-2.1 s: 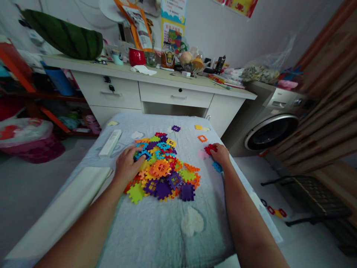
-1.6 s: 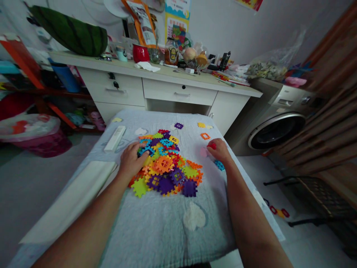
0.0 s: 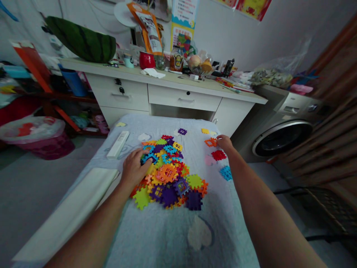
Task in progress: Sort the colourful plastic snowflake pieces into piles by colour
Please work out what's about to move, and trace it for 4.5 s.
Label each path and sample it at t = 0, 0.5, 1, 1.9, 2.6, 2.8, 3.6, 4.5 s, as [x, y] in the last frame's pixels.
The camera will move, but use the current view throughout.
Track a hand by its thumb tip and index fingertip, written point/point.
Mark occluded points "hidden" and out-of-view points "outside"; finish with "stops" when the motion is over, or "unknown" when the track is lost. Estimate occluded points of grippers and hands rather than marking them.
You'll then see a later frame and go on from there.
orange window snowflake piece: [215, 140] [212, 142] [212, 143] [212, 143] [212, 143] [212, 143] [210, 142] [207, 138]
lime green snowflake piece: [194, 182] [194, 182] [194, 182] [223, 168] [235, 187] [235, 187] [233, 190] [233, 190]
right hand: [219, 142]/[216, 139] [215, 144]/[214, 140] [202, 172]/[199, 167] [218, 173]/[221, 164] [229, 190]/[235, 182] [228, 191]/[233, 182] [208, 145]/[213, 139] [207, 141]/[207, 135]

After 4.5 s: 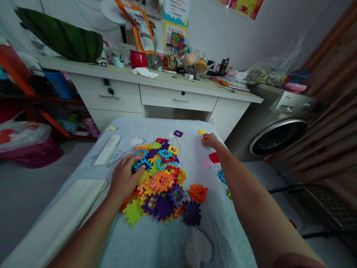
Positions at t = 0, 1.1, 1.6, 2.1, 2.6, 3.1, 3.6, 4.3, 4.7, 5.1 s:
lime green snowflake piece: [229, 194] [229, 194] [229, 194] [229, 194] [229, 194] [229, 194] [238, 201] [236, 197] stops
orange snowflake piece: [198, 193] [198, 193] [198, 193] [198, 193] [198, 193] [198, 193] [198, 193] [198, 193] [196, 187] [191, 179]
right hand: [204, 143]/[204, 137] [205, 142]/[205, 136] [214, 153]/[216, 144] [212, 159]/[213, 153] [216, 167]/[220, 155] [219, 175]/[220, 165] [228, 190]/[228, 179] [210, 200]/[206, 184] [196, 195]/[194, 183] [191, 185]/[190, 176]

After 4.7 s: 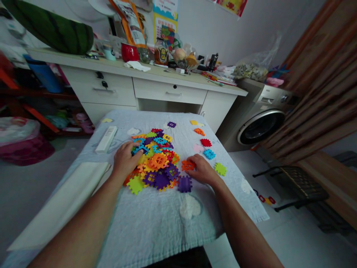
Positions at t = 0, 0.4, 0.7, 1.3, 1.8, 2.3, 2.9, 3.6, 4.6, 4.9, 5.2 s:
orange snowflake piece: [188, 165] [184, 159] [186, 158] [199, 130] [194, 128] stops
orange window snowflake piece: hidden hidden [183, 163] [183, 163] [183, 163] [183, 163] [183, 161] [185, 151] [186, 147] [197, 130] [201, 126]
right hand: [188, 172]/[186, 163] [183, 164]/[183, 157] [187, 163]/[185, 155] [197, 132]/[199, 132] [192, 131]/[195, 130] [183, 165]/[181, 156] [183, 161]/[182, 158] [184, 151]/[183, 147] [185, 151]/[185, 145] [195, 134]/[195, 130] [200, 128]/[201, 126]

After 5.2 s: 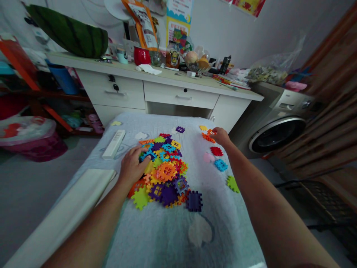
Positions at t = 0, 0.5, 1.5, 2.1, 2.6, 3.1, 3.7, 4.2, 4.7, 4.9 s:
yellow window snowflake piece: [176, 144] [176, 144] [176, 145] [178, 146] [181, 144] [183, 144] [186, 140] [202, 125] stops
right hand: [211, 135]/[212, 132] [212, 136]/[213, 136] [177, 150]/[174, 144] [179, 153]/[177, 146] [179, 148]/[181, 142] [182, 148]/[184, 142] [186, 144]/[187, 141] [203, 127]/[203, 126] [203, 127]/[203, 127] [192, 124]/[192, 123]

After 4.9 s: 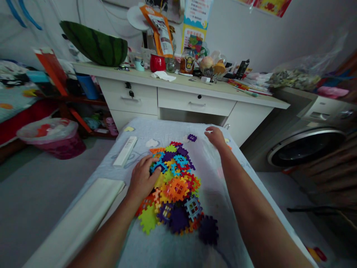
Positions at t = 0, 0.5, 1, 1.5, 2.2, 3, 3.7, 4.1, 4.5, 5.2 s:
purple snowflake piece: [182, 151] [181, 151] [186, 148] [196, 148] [197, 139] [191, 137] stops
purple window snowflake piece: hidden hidden hidden hidden hidden [179, 147] [182, 147] [185, 149] [187, 144] [187, 137]
right hand: [206, 134]/[205, 132] [184, 156]/[182, 151] [192, 146]/[188, 149] [196, 147]/[197, 145] [197, 142]/[199, 141] [194, 144]/[190, 141] [184, 151]/[180, 146] [187, 153]/[185, 147] [193, 148]/[191, 145] [192, 143]/[188, 141]

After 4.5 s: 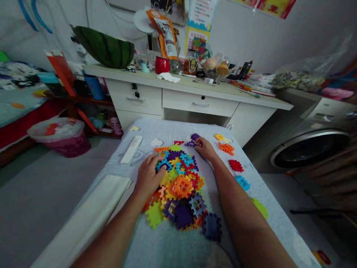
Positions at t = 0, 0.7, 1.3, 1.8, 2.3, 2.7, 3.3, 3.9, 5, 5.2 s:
purple window snowflake piece: [191, 144] [191, 137] stops
red window snowflake piece: [179, 143] [179, 143] [179, 143] [179, 143] [182, 145] [182, 145] [184, 144] [210, 140] [231, 164] [231, 164]
right hand: [196, 148]/[195, 144] [195, 143]/[191, 141] [194, 146]/[191, 140] [186, 148]/[182, 141] [187, 149]/[183, 146] [187, 148]/[184, 148] [190, 148]/[188, 148] [216, 146]/[214, 145] [209, 169]/[208, 168] [199, 170]/[199, 167]

